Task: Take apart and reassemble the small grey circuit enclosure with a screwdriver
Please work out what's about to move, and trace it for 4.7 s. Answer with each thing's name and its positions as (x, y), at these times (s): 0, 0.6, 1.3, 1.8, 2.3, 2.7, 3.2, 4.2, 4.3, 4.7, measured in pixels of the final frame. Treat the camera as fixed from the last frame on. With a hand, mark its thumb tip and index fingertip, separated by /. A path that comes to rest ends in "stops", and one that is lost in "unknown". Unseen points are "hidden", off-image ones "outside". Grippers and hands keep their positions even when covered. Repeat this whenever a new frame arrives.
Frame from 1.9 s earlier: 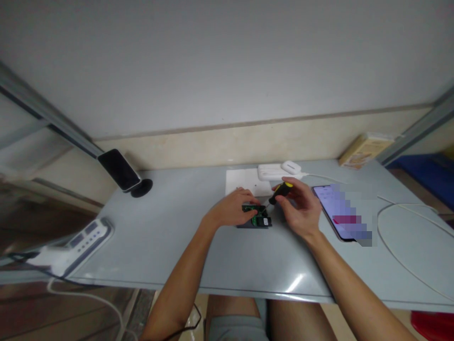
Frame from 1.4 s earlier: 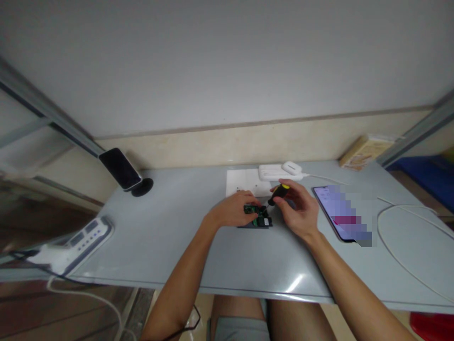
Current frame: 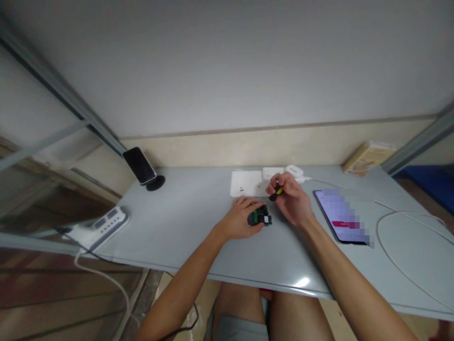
black and yellow screwdriver: (275, 195) (274, 192) (275, 194) (278, 196) (279, 199) (278, 198) (278, 196) (285, 195) (286, 195) (289, 195)
left hand: (263, 224)/(267, 206) (266, 226)/(265, 205) (267, 227)/(266, 206) (267, 226)/(266, 205) (266, 225)/(265, 205) (267, 223)/(266, 205) (256, 206)/(258, 190) (267, 222)/(269, 201) stops

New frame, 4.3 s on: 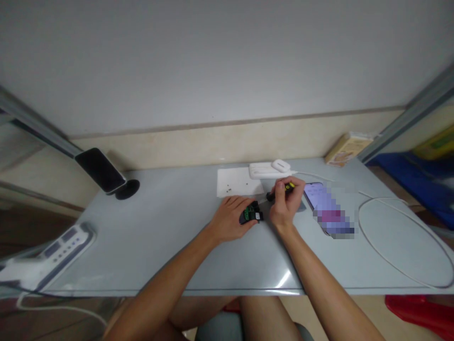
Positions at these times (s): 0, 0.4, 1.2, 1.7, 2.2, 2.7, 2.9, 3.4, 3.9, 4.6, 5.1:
black and yellow screwdriver: (277, 194) (281, 194) (281, 193) (281, 193) (278, 192) (275, 190) (273, 189) (269, 191) (265, 191) (265, 186) (266, 186)
left hand: (258, 221)/(258, 201) (257, 222)/(257, 202) (250, 210)/(250, 209) (249, 209)/(251, 209) (251, 210)/(252, 210) (254, 214)/(254, 207) (258, 223)/(255, 200) (259, 223)/(256, 202) stops

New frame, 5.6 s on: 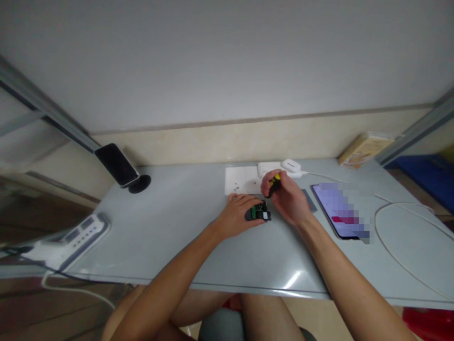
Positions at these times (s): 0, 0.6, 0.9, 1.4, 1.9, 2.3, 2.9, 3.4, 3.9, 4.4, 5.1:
right hand: (283, 172)/(269, 180) (285, 173)/(277, 185) (282, 183)/(278, 186) (290, 170)/(279, 182) (286, 183)/(278, 187) (292, 173)/(280, 180) (285, 178)/(278, 181) (280, 180)/(276, 182) (290, 170)/(278, 177) (279, 177)/(276, 179) (273, 180)/(275, 183)

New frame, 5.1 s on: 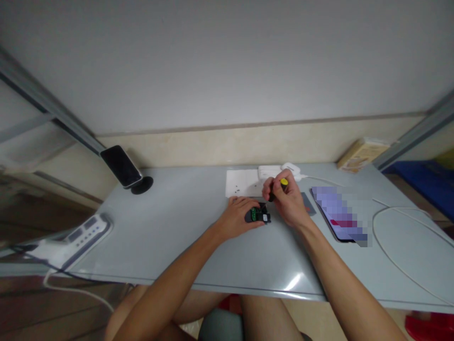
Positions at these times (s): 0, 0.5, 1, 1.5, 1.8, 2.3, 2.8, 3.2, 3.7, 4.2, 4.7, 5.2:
right hand: (274, 182)/(276, 185) (287, 174)/(271, 182) (279, 179)/(277, 188) (283, 174)/(273, 180) (283, 175)/(276, 186) (288, 173)/(270, 179) (286, 174)/(273, 179) (285, 178)/(282, 187) (280, 179)/(274, 187) (284, 176)/(275, 182) (281, 179)/(282, 187) (287, 173)/(279, 184)

